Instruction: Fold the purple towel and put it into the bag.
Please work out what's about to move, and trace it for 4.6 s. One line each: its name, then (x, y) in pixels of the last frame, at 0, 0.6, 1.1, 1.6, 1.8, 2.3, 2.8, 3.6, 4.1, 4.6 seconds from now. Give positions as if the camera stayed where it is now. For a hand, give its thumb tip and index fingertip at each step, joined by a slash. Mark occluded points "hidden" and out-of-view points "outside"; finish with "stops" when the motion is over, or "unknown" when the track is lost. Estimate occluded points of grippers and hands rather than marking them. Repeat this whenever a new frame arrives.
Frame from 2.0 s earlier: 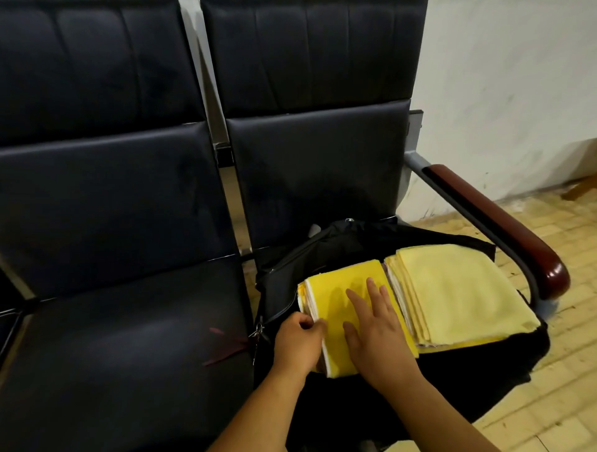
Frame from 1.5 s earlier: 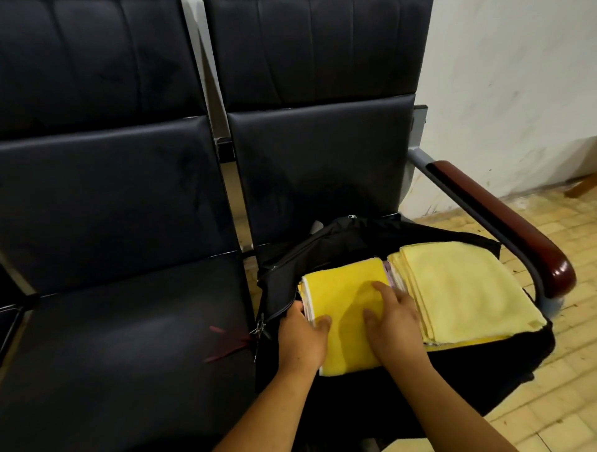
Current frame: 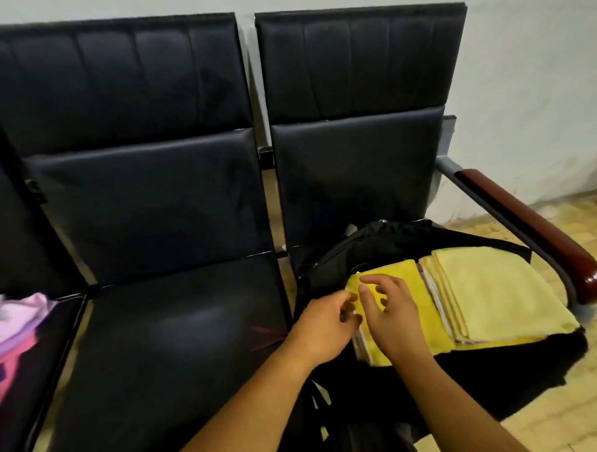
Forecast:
light purple towel: (17, 336) (17, 336) (17, 336) outside outside outside outside (47, 378) (148, 411) (25, 116)
left hand: (361, 314)/(361, 294) (10, 421)/(19, 403) outside outside outside outside unknown
right hand: (362, 289)/(360, 281) (27, 391)/(28, 377) outside outside outside outside outside outside (219, 340)/(231, 349) outside

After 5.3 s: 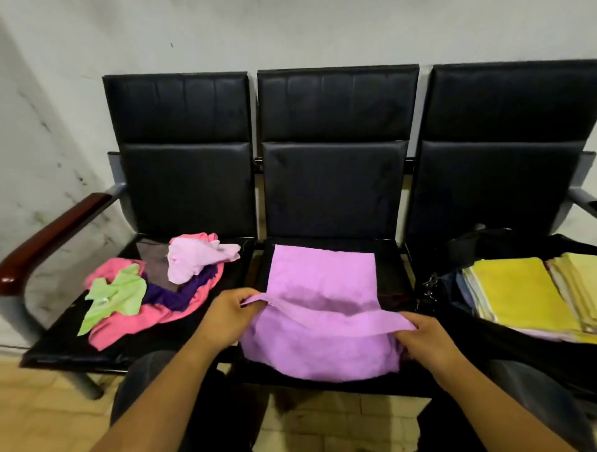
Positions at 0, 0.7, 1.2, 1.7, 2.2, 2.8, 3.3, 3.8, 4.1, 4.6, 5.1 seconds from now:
light purple towel: (323, 317) (325, 311) (326, 318) (328, 317) (327, 302) (326, 253) (324, 282) (319, 196) (320, 282) (328, 316) (329, 317)
left hand: (262, 304)/(269, 306) (279, 256)/(276, 261) (278, 256)/(277, 257) (283, 260)/(280, 255) (281, 246)/(281, 245) (254, 215)/(257, 208) (243, 232)/(248, 226) (228, 188)/(233, 179) (251, 309)/(256, 305) (268, 296)/(271, 289) (275, 286)/(275, 282)
right hand: (395, 334)/(383, 332) (379, 273)/(380, 279) (380, 276)/(381, 279) (372, 273)/(384, 275) (370, 261)/(371, 261) (397, 221)/(393, 226) (400, 229)/(398, 231) (401, 184)/(397, 186) (389, 301)/(389, 305) (388, 306)/(390, 310) (386, 299)/(388, 301)

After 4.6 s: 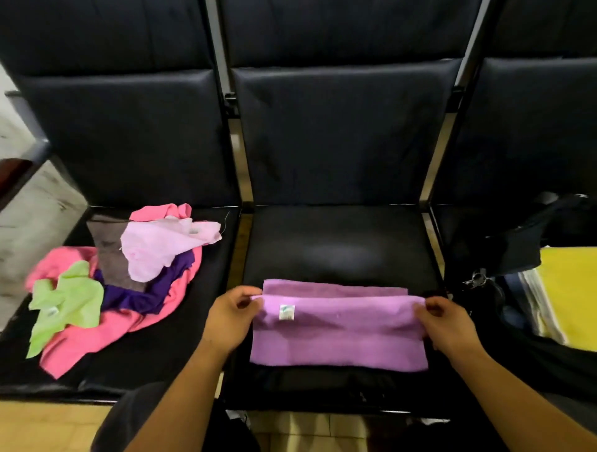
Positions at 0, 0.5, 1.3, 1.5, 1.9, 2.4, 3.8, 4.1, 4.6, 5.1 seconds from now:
light purple towel: (338, 326) (338, 323) (337, 316) (339, 317) (309, 312) (314, 311) (360, 320) (462, 318) (572, 299) (560, 297)
left hand: (259, 302)/(262, 297) (268, 279)/(268, 273) (340, 383)/(335, 348) (339, 371)/(335, 335) (270, 307)/(274, 301) (270, 322)/(269, 304) (243, 340)/(263, 352) (465, 316)/(431, 277) (589, 290)/(538, 237) (590, 342)/(558, 275)
right hand: (414, 307)/(417, 311) (410, 291)/(411, 294) (397, 334)/(402, 351) (389, 330)/(391, 336) (304, 310)/(305, 307) (313, 365)/(318, 327) (378, 314)/(368, 304) (526, 317)/(520, 304) outside (585, 312)/(589, 275)

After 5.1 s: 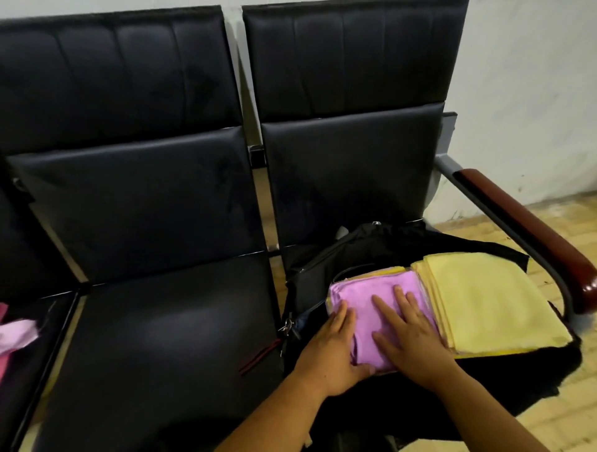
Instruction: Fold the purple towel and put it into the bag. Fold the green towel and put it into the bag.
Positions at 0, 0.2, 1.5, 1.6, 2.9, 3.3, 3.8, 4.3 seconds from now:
small green towel: outside outside outside outside (45, 414) (98, 403) (109, 354) (158, 430)
left hand: (374, 366)/(351, 304) (353, 343)/(348, 305) outside outside outside outside outside outside
right hand: (373, 335)/(376, 297) (358, 326)/(355, 301) outside outside outside/(30, 450) (92, 365)/(117, 352) (147, 384)/(151, 372) (185, 449)/(207, 445)

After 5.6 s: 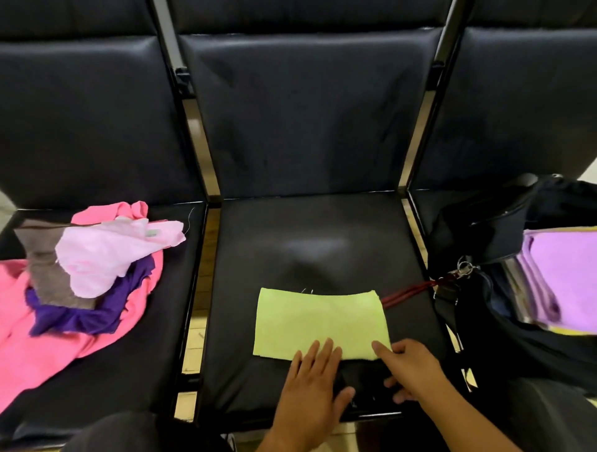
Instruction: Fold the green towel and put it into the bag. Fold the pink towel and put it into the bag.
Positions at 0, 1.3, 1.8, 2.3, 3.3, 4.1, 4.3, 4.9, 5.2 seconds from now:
small green towel: (321, 324) (310, 323) (312, 322) (451, 303) (515, 261) hidden hidden hidden hidden
pale pink towel: (110, 253) (110, 253) (110, 253) (110, 253) (110, 253) (110, 253) (110, 253) (138, 242) (143, 263)
left hand: (353, 390)/(341, 361) (255, 321)/(254, 298) (274, 304)/(254, 289) (472, 303)/(455, 263) (590, 303)/(583, 253) (214, 310)/(208, 279) (124, 344)/(109, 321) (104, 266)/(97, 274) (62, 238)/(85, 238)
right hand: (373, 346)/(391, 356) (304, 323)/(320, 311) (296, 315)/(296, 309) (538, 297)/(524, 284) (575, 288)/(573, 252) (258, 294)/(249, 287) (163, 318)/(152, 311) (145, 306)/(135, 301) (136, 310)/(140, 271)

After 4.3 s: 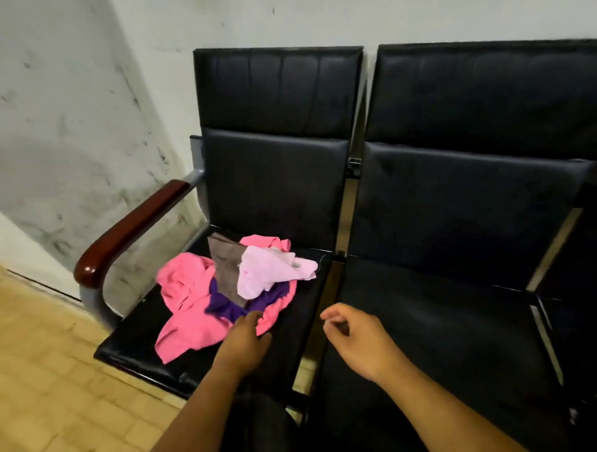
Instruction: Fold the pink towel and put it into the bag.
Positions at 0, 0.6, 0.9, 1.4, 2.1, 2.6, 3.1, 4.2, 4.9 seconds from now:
pale pink towel: (271, 268) (283, 273) (302, 289) (361, 358) (399, 365) (428, 349) (405, 371) (443, 236) (424, 397)
left hand: (267, 341)/(259, 320) (260, 280)/(252, 284) (274, 252)/(278, 256) (371, 338)/(348, 291) (448, 325)/(463, 326) (410, 315)/(408, 330) (473, 329)/(483, 338) (410, 168)/(429, 150) (393, 422)/(388, 406)
right hand: (326, 325)/(319, 317) (301, 315)/(295, 309) (300, 314)/(307, 288) (416, 305)/(401, 319) (495, 349)/(488, 345) (586, 322)/(552, 331) (476, 434)/(476, 412) outside outside

